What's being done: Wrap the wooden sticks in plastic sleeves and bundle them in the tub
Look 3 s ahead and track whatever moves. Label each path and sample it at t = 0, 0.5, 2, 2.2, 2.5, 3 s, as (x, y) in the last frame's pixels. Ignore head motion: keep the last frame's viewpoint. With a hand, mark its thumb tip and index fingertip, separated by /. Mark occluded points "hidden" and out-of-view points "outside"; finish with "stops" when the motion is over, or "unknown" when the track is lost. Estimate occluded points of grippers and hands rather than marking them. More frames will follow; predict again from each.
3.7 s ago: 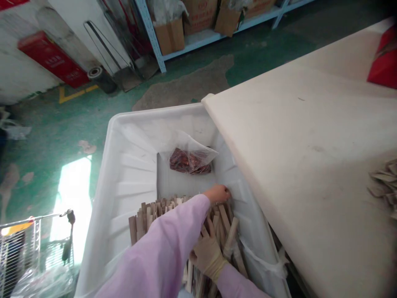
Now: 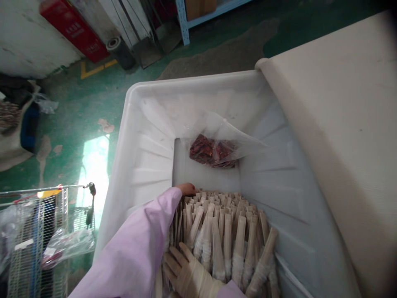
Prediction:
bundle of wooden sticks: (218, 244) (218, 246) outside outside (201, 292) (203, 277)
white plastic tie strip: (293, 278) (293, 278) (247, 238) (212, 222) (189, 257) (251, 275)
left hand: (197, 197)/(196, 195) (194, 190)/(193, 186) outside outside outside outside/(254, 288)
right hand: (169, 294)/(165, 265) outside/(163, 274) outside/(250, 279) (224, 291)/(218, 264) unknown

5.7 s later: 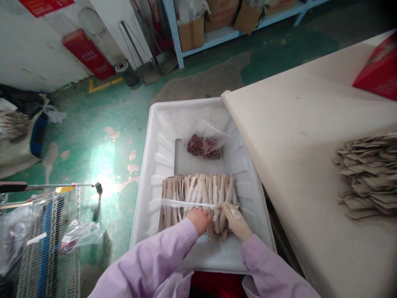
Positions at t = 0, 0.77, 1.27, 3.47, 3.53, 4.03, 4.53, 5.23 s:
white plastic tie strip: (197, 204) (210, 207) (201, 208) (196, 204) (195, 204) (194, 203) (195, 200) (197, 204)
left hand: (210, 222)/(210, 218) (210, 208)/(206, 208) (188, 210)/(187, 205) (174, 204)/(172, 207) (175, 204)/(172, 206) stops

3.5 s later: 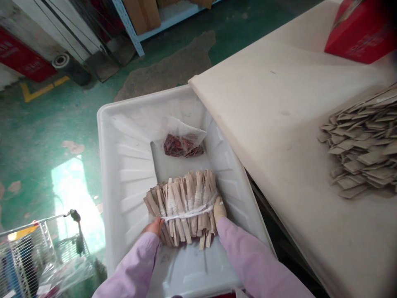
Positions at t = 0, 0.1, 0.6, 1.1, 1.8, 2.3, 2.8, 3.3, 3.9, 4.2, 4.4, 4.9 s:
white plastic tie strip: (188, 214) (187, 214) (185, 214) (186, 210) (188, 216) (175, 206) (193, 210) (193, 209) (194, 209) (183, 204) (178, 204) (176, 205)
right hand: (215, 197)/(213, 196) (218, 200)/(217, 196) (206, 253)/(204, 251) (198, 241)/(198, 238) (186, 223)/(186, 211) (176, 212)/(183, 221) (197, 208)/(204, 216) (198, 205)/(206, 214) (196, 224)/(191, 206) (186, 225)/(183, 221) (178, 219)/(180, 221) (178, 214)/(183, 219)

